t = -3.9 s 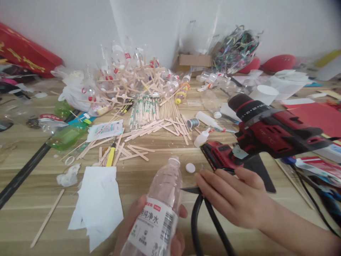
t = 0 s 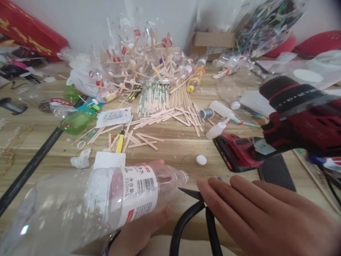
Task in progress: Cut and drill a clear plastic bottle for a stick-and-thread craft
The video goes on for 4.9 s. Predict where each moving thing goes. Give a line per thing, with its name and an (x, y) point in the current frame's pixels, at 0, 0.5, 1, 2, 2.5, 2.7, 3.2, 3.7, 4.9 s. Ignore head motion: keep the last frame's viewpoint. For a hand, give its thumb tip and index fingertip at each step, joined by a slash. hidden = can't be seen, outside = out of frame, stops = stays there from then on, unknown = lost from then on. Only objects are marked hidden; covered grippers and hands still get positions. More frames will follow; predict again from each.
clear plastic bottle with white and red label: hidden (131, 162) (144, 155) (155, 157) (151, 155) (152, 155) (155, 156) hidden (161, 158)
black loop-handled scissors: hidden (204, 182) (194, 179) (202, 191) (198, 180) (195, 180) (193, 181) (192, 175) (187, 171)

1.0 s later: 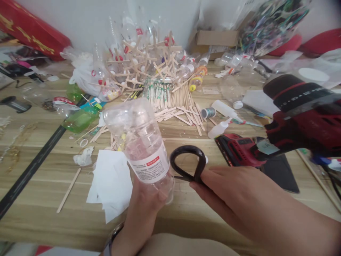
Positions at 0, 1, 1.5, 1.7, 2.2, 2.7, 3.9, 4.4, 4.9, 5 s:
clear plastic bottle with white and red label: (146, 153) (157, 155) (153, 153) (154, 154) (156, 154) hidden (163, 156) (162, 156) (159, 155) (159, 156)
black loop-handled scissors: (196, 178) (204, 189) (200, 179) (197, 179) (195, 179) (194, 173) (189, 170) (195, 176) (194, 174) (190, 173)
left hand: (168, 179)/(161, 163) (172, 196)/(159, 159) (160, 177)/(160, 167) (156, 173)/(161, 165) (162, 176)/(159, 159) unknown
right hand: (197, 181)/(204, 194) (189, 199)/(202, 215) (190, 183)/(201, 203) (191, 182)/(204, 197) (190, 182)/(200, 197) (193, 175)/(196, 183) (190, 174)/(195, 175) (189, 179)/(204, 198) (184, 177)/(197, 196) (188, 174)/(199, 188)

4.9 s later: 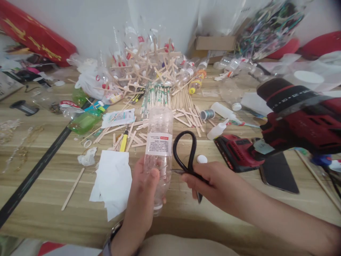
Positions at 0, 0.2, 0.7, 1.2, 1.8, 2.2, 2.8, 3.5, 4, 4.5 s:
black loop-handled scissors: (192, 172) (188, 171) (190, 173) (196, 183) (188, 173) (192, 184) (189, 174) (192, 179) (194, 180) (191, 177)
left hand: (158, 164)/(154, 156) (157, 163)/(156, 158) (160, 164)/(155, 157) (160, 169)/(154, 157) (158, 166)/(154, 157) (158, 167)/(154, 158) (152, 162)/(157, 161) (149, 166)/(158, 163) (155, 169)/(155, 157) (156, 174)/(154, 160)
right hand: (183, 175)/(195, 193) (186, 172)/(197, 186) (184, 176)/(195, 189) (177, 180)/(192, 198) (184, 176)/(192, 186) (173, 180)/(187, 198) (180, 176)/(189, 192) (172, 175)/(185, 192) (177, 177)/(191, 195) (186, 181)/(195, 195)

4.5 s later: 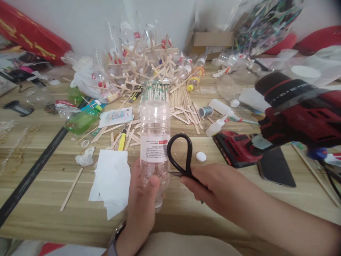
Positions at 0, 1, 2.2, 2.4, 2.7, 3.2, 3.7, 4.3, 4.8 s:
clear plastic bottle with white and red label: (156, 151) (157, 155) (161, 156) (161, 156) (160, 156) (166, 158) (164, 157) (161, 156) (159, 155)
left hand: (155, 172)/(153, 158) (157, 163)/(158, 159) (155, 164)/(162, 160) (156, 165)/(162, 161) (158, 167)/(161, 160) (164, 168)/(163, 161) (158, 164)/(167, 165) unknown
right hand: (185, 178)/(195, 192) (191, 175)/(192, 182) (190, 175)/(196, 186) (187, 177)/(197, 197) (187, 178)/(198, 196) (201, 179)/(201, 187) (197, 177)/(199, 184) (186, 176)/(191, 194) (178, 173)/(188, 176)

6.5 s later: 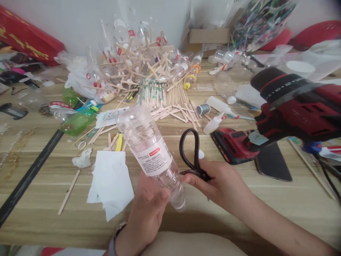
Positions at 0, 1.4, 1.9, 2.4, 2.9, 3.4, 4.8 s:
clear plastic bottle with white and red label: (152, 156) (152, 158) (150, 154) (151, 156) (153, 156) (159, 154) (155, 155)
left hand: (167, 184)/(160, 154) (180, 199)/(162, 160) (164, 185)/(163, 160) (169, 187)/(168, 163) (175, 198)/(165, 161) (178, 194)/(156, 159) (175, 193)/(165, 158)
right hand: (183, 176)/(198, 181) (181, 176)/(205, 186) (186, 167)/(205, 178) (182, 173)/(202, 180) (181, 175)/(205, 183) (178, 172)/(198, 185) (180, 177)/(204, 186)

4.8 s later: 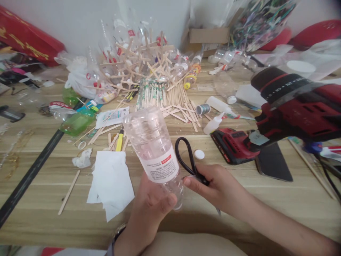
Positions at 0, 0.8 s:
black loop-handled scissors: (198, 176) (223, 197)

